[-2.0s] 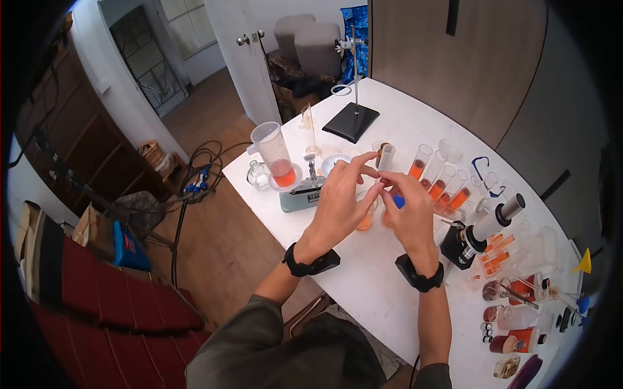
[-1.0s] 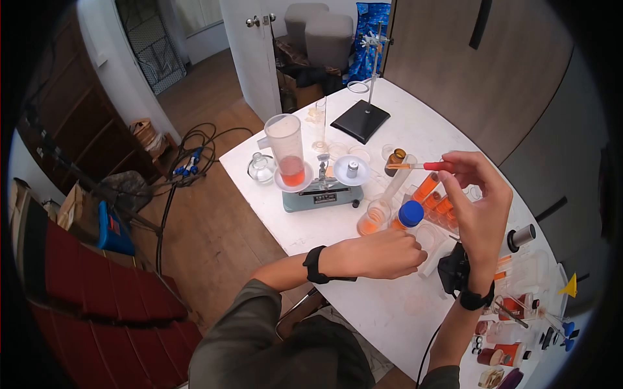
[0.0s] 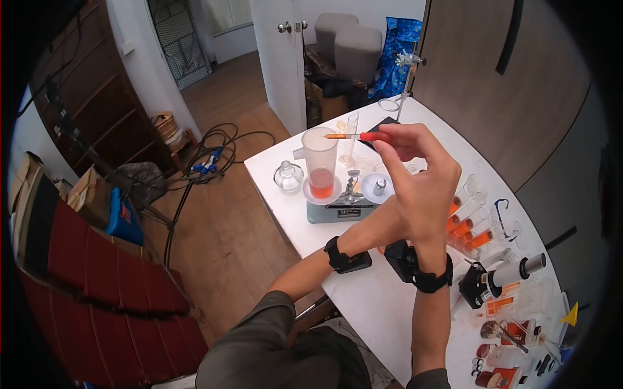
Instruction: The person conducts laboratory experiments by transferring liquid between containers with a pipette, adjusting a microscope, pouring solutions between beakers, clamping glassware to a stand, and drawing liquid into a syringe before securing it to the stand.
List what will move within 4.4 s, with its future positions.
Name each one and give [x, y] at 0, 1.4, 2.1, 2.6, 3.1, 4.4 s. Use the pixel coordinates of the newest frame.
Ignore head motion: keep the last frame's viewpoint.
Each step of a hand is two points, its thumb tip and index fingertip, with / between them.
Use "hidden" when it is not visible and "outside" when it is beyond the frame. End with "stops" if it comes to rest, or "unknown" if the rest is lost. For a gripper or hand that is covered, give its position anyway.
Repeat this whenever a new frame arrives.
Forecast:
glass dropper with red bulb: [356, 136] [358, 138] [359, 138] [359, 137] [362, 138] [462, 215]
left hand: [436, 226]/[442, 191] [431, 228]/[434, 209] [434, 227]/[438, 207] [433, 231]/[438, 211] [433, 232]/[440, 210] [418, 207]/[413, 216]
right hand: [379, 144]/[385, 129] [382, 145]/[385, 133] [383, 145]/[386, 134] [385, 143]/[386, 134] [386, 146]/[391, 132] [480, 217]/[484, 205]

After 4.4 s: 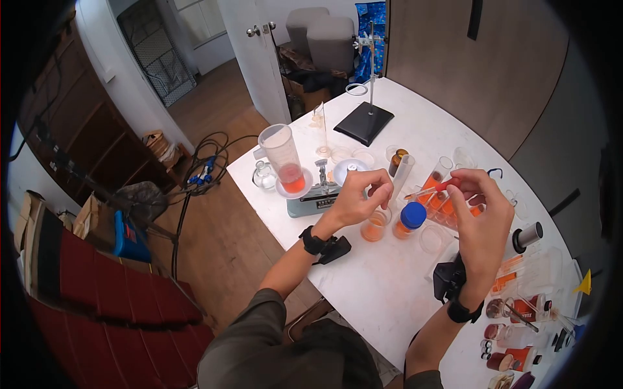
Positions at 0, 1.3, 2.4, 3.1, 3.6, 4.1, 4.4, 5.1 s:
glass dropper with red bulb: [431, 190] [295, 106] hidden [293, 112] [297, 110] [300, 110] [296, 110] [293, 110]
left hand: [388, 187]/[384, 197] [397, 193]/[401, 188] [397, 200]/[404, 185] [402, 204]/[406, 180] [405, 201]/[406, 177] [404, 202]/[404, 178] [401, 203]/[401, 178] [397, 200]/[400, 193]
right hand: [453, 189]/[455, 175] [316, 102]/[321, 88] unknown

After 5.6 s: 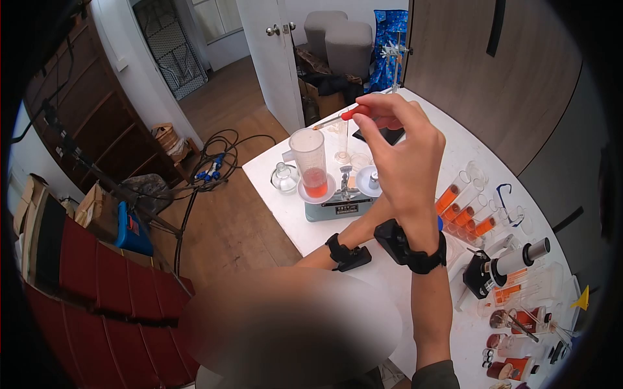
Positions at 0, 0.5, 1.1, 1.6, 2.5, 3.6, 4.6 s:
glass dropper with red bulb: hidden hidden [339, 118] [339, 119] [371, 122] [469, 172] [333, 123]
left hand: [418, 215]/[421, 195] [419, 216]/[421, 198] [414, 217]/[418, 204] [421, 215]/[423, 194] [423, 209]/[421, 213] [426, 213]/[409, 226] [426, 209]/[409, 217]

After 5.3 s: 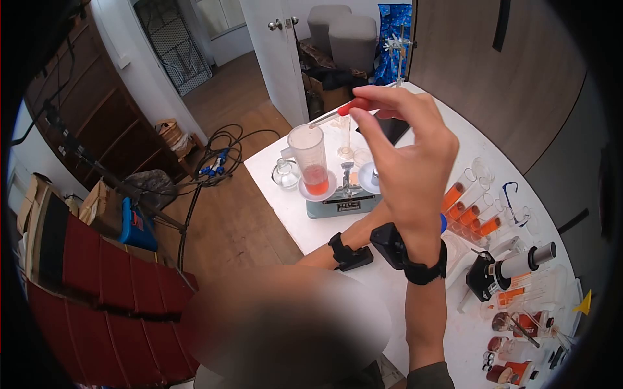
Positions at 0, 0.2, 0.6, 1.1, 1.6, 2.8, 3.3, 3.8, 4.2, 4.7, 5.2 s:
glass dropper with red bulb: [338, 112] [327, 117] [386, 117] [452, 154] [375, 118] [327, 127] [328, 124] [450, 143] [467, 173] [476, 178] [489, 183]
left hand: [426, 213]/[420, 215] [427, 208]/[412, 214] [428, 209]/[423, 211] [429, 210]/[415, 221] [429, 213]/[427, 215] [430, 210]/[413, 217] [429, 209]/[413, 216] [427, 210]/[416, 218] [429, 213]/[417, 218] [427, 208]/[412, 219] [421, 197]/[411, 215]
right hand: [358, 114]/[362, 96] [342, 117]/[345, 100] [412, 122]/[420, 100] [474, 165]/[483, 146] [397, 119]/[403, 96] [343, 121]/[343, 116] [346, 124]/[342, 111] [472, 155]/[475, 135] [482, 181]/[486, 164] [491, 183]/[497, 165] [501, 182]/[507, 168]

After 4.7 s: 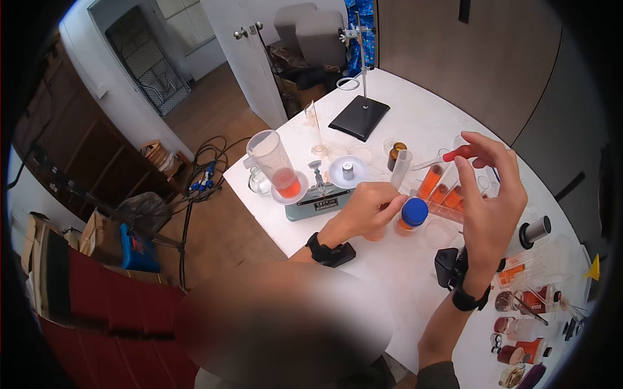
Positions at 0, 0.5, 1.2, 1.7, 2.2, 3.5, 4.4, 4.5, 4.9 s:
glass dropper with red bulb: [442, 159] [459, 162] [473, 146] [454, 151] [463, 146] [271, 125] [345, 116] [352, 119] [352, 124]
left hand: [401, 196]/[388, 210] [393, 185]/[385, 206] [397, 190]/[387, 205] [397, 190]/[388, 206] [397, 189]/[387, 209] [400, 187]/[388, 210] [396, 193]/[393, 198] stops
right hand: [461, 161]/[464, 140] [474, 158]/[477, 142] [484, 143]/[488, 133] [461, 143]/[463, 135] [473, 142]/[476, 129] [284, 126]/[285, 106] [368, 123]/[372, 98] [374, 125]/[381, 103] [371, 131]/[378, 106]

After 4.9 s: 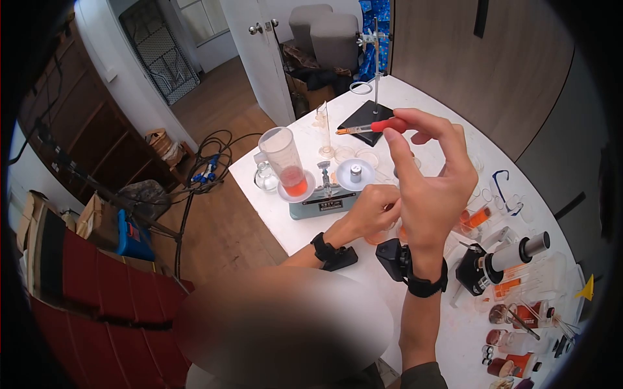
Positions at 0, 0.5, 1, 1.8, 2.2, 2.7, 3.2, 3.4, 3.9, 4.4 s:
glass dropper with red bulb: [371, 127] [367, 136] [363, 139] [289, 125] [358, 124] [425, 142] [486, 154] [490, 159] [476, 163] [471, 164]
left hand: [403, 201]/[399, 205] [403, 203]/[403, 203] [403, 205]/[404, 202] [407, 194]/[390, 213] [406, 199]/[399, 205] [406, 198]/[393, 214] stops
right hand: [388, 136]/[397, 113] [384, 142]/[392, 121] [382, 146]/[388, 123] [301, 125]/[301, 107] [380, 129]/[389, 105] [447, 151]/[458, 132] [505, 161]/[512, 145] [507, 163]/[514, 149] [489, 163]/[494, 153] [484, 162]/[486, 153]

